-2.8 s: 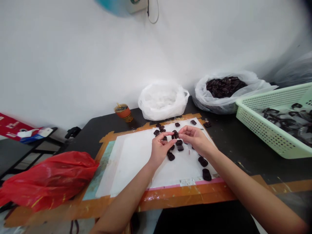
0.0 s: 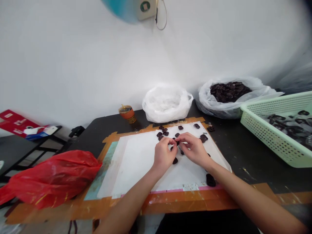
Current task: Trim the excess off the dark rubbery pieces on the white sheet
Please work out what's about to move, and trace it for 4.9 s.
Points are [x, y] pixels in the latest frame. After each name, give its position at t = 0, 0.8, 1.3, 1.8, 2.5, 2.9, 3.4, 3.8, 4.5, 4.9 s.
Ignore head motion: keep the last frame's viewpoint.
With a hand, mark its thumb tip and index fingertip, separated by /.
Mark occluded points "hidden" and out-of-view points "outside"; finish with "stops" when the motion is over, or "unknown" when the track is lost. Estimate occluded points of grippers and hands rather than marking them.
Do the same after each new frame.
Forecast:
dark rounded rubbery piece: [177, 142] [178, 138] [178, 136] [179, 139] [179, 140] [179, 142] [180, 142] [180, 142] [179, 143] [171, 136]
left hand: [174, 144]/[175, 144] [178, 139]/[177, 142] [180, 142]/[175, 140] [182, 143]/[177, 139] [177, 140]/[178, 143] [177, 141]/[176, 143] [175, 137]/[174, 145] [176, 136]/[172, 144] [173, 136]/[171, 145] [167, 132]/[166, 139]
right hand: [182, 144]/[176, 141] [180, 142]/[181, 141] [182, 138]/[181, 139] [183, 140]/[185, 142] [181, 140]/[180, 137] [179, 145]/[177, 140] [179, 144]/[178, 141] [179, 144]/[179, 141] [178, 145]/[178, 143] [181, 141]/[178, 140]

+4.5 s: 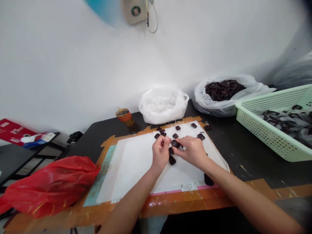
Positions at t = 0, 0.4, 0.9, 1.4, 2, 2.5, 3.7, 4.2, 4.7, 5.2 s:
dark rounded rubbery piece: [175, 144] [168, 137] [169, 138] [177, 141] [174, 140] [173, 141] [174, 143] [173, 143] [175, 142] [177, 139]
left hand: [169, 138]/[168, 146] [163, 134]/[162, 140] [166, 135]/[164, 141] [172, 142]/[170, 139] [172, 144]/[174, 143] [171, 143]/[172, 145] [174, 146]/[174, 145] [173, 145]/[173, 144] [173, 145]/[173, 145] [173, 141]/[174, 137]
right hand: [175, 146]/[175, 144] [177, 142]/[174, 141] [180, 140]/[178, 134] [180, 142]/[182, 145] [177, 145]/[179, 147] [177, 144]/[174, 139] [180, 145]/[175, 141] [178, 144]/[174, 142] [179, 143]/[175, 140] [182, 140]/[177, 136]

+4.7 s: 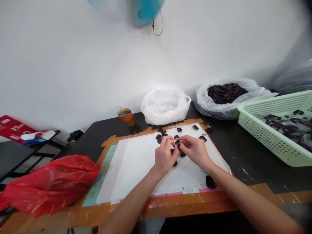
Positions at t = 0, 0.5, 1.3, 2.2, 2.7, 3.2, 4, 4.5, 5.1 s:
dark rounded rubbery piece: hidden hidden hidden [165, 137] [171, 146] [172, 146] [173, 146] [173, 142] [176, 141]
left hand: [176, 147]/[175, 146] [175, 143]/[177, 138] [172, 139]/[173, 143] [166, 140]/[165, 135] [174, 139]/[177, 140] [182, 146]/[180, 155] [177, 146]/[181, 140] [175, 141]/[173, 138] [175, 142]/[175, 137]
right hand: [182, 144]/[178, 141] [185, 142]/[180, 137] [183, 144]/[183, 141] [196, 143]/[197, 144] [188, 136]/[188, 134] [186, 135]/[190, 135] [184, 137]/[181, 139] [183, 140]/[177, 138] [179, 143]/[179, 142]

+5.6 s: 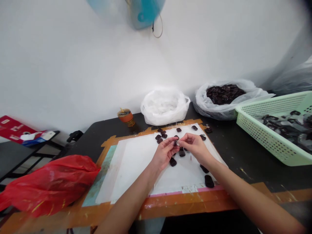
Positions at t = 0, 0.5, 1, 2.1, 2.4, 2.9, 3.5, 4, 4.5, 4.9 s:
left hand: [176, 143]/[177, 139] [176, 142]/[176, 137] [178, 144]/[176, 136] [169, 139]/[167, 142] [177, 143]/[172, 139] [179, 146]/[173, 148] [176, 144]/[173, 143] [177, 146]/[176, 143] [176, 145]/[177, 142] [176, 144]/[174, 142]
right hand: [178, 142]/[181, 143] [179, 141]/[180, 143] [180, 141]/[178, 138] [179, 147]/[177, 143] [178, 143]/[178, 143] [177, 142]/[178, 142] [176, 143]/[181, 147] [177, 140]/[180, 142] [181, 138]/[179, 139] [178, 141]/[179, 142]

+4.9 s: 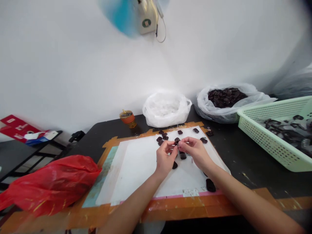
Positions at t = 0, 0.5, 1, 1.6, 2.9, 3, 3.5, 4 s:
left hand: [178, 147]/[176, 144] [178, 147]/[177, 144] [178, 144]/[175, 143] [179, 146]/[177, 142] [171, 139]/[173, 146] [172, 140]/[172, 147] [173, 147]/[170, 138] [171, 146]/[172, 147]
right hand: [180, 143]/[181, 144] [179, 143]/[181, 143] [182, 141]/[182, 145] [181, 143]/[184, 147] [177, 150]/[176, 146] [177, 150]/[176, 146] [233, 119]/[225, 119] [185, 151]/[187, 151]

